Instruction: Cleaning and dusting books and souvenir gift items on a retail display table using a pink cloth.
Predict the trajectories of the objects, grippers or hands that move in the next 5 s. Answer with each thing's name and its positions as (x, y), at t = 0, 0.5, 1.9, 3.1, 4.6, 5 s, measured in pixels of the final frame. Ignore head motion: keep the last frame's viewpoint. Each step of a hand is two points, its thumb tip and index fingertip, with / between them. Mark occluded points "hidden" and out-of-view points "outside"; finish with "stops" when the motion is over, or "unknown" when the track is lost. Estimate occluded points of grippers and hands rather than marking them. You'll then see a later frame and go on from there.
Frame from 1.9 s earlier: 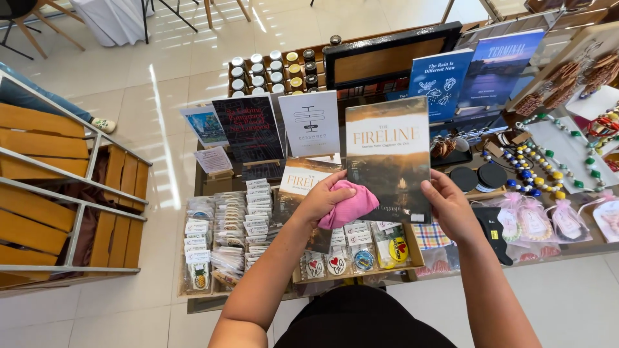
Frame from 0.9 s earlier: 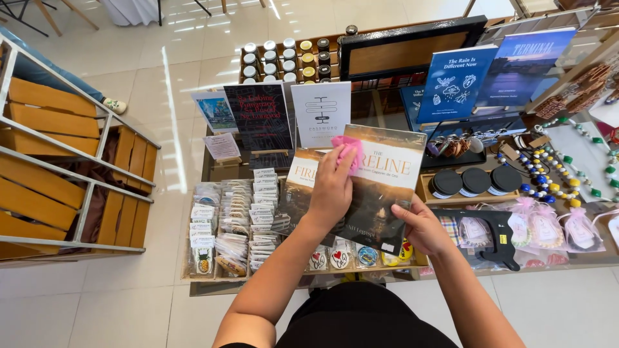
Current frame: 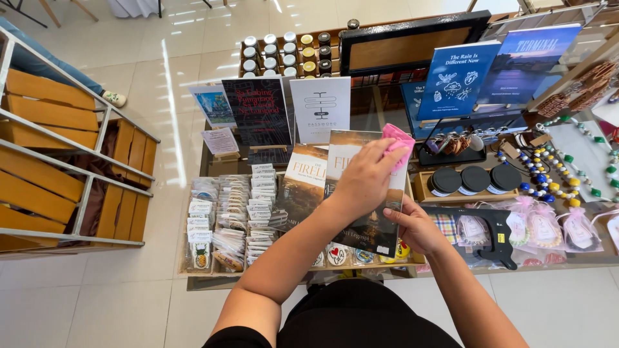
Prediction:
The Fireline book with price sticker: (366, 195) (374, 184) (376, 172) (426, 201) (424, 152) (410, 153)
pink cloth: (398, 144) (368, 169) (349, 186) (460, 177) (384, 184) (374, 186)
left hand: (388, 172)/(399, 148) (365, 194)/(374, 171) (365, 199)/(359, 163) (452, 206)/(463, 174) (391, 218)/(400, 190) (381, 213)/(389, 185)
right hand: (388, 211)/(381, 195) (405, 191)/(388, 186) (375, 191)/(392, 162) (460, 206)/(451, 191) (430, 179)/(430, 153) (426, 177)/(420, 157)

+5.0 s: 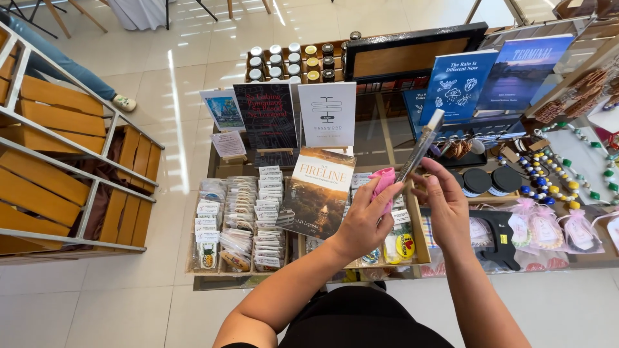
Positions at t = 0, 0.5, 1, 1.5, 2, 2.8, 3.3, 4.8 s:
The Fireline book with price sticker: (418, 155) (417, 171) (423, 183) (416, 183) (417, 179) (337, 197) (325, 197) (325, 199)
pink cloth: (383, 186) (381, 190) (365, 171) (395, 192) (386, 222) (282, 191) (271, 194) (317, 197)
left hand: (389, 212)/(398, 184) (385, 213)/(393, 182) (373, 186)/(372, 154) (395, 211)/(409, 191) (372, 234)/(394, 227) (281, 189)/(278, 175) (266, 193)/(264, 179) (317, 196)/(318, 179)
right hand: (432, 178)/(426, 160) (418, 199)/(409, 186) (438, 208)/(433, 190) (433, 205)/(434, 190) (435, 201)/(437, 190) (353, 205)/(355, 196) (339, 206)/(343, 199) (353, 215)/(360, 201)

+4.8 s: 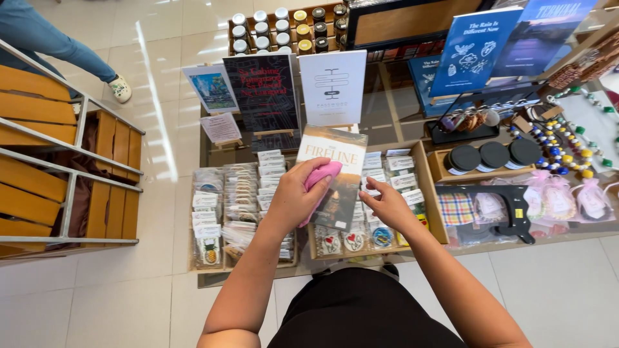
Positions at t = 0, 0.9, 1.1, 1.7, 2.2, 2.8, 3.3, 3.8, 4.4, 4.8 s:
pink cloth: (322, 178) (440, 236) (442, 245) (456, 230) (447, 228) stops
folded plaid cloth: (455, 208) (455, 208) (461, 190) (481, 185) (467, 158) (424, 147) (420, 111) (411, 110) (389, 116) (389, 113)
left hand: (329, 179)/(327, 159) (485, 223)/(488, 204) (488, 230)/(488, 216) (489, 213)/(483, 206) (499, 179)/(477, 161) (429, 127)/(429, 118) (433, 126)/(425, 105) (404, 117)/(407, 107) (396, 126)/(399, 122) (401, 129)/(396, 126)
right hand: (361, 193)/(366, 178) (472, 214)/(471, 207) (488, 197)/(492, 193) (508, 186)/(507, 184) (482, 181)/(479, 172) (444, 134)/(434, 128) (427, 113)/(425, 108) (419, 112)/(415, 105) (423, 123)/(421, 119) (423, 124)/(421, 119)

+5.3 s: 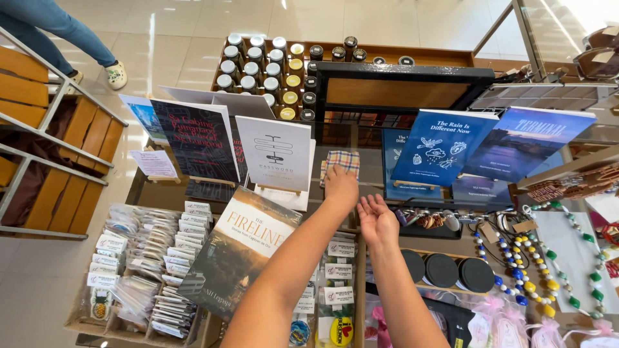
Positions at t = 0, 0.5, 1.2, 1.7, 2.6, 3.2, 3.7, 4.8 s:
folded plaid cloth: (340, 166) (337, 142) (339, 125) (360, 139) (360, 204) (368, 228) (377, 261) (375, 339)
left hand: (352, 184)/(348, 175) (345, 164)/(335, 144) (348, 143)/(347, 127) (363, 157)/(366, 143) (342, 212)/(363, 215) (337, 211)/(344, 204) (357, 287)/(380, 279) outside
right hand: (373, 203)/(376, 194) (371, 195)/(372, 189) (369, 191)/(363, 187) (366, 204)/(362, 196) (370, 237)/(372, 224) (377, 245)/(379, 231) (395, 281)/(378, 274) outside/(376, 335)

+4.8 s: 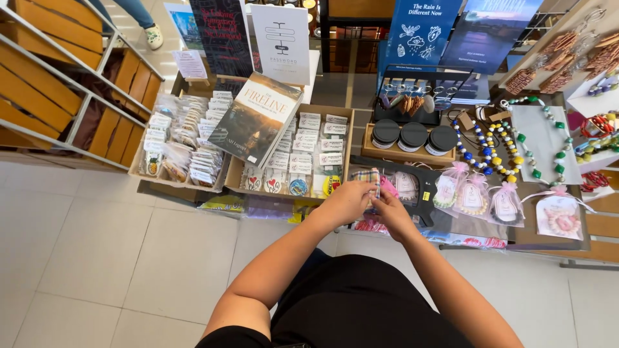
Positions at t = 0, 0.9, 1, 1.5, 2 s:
The Fireline book with price sticker: (255, 120) (255, 120) (255, 120) (257, 116) (268, 128)
folded plaid cloth: (366, 182) (351, 179) stops
left hand: (371, 195)/(375, 188) (329, 159)/(330, 155) (313, 151)/(313, 149) (236, 122)/(234, 112) (218, 125)/(215, 104)
right hand: (373, 197)/(369, 189) (352, 185)/(347, 177) (340, 179)/(333, 172) (284, 147)/(285, 142) (270, 150)/(282, 142)

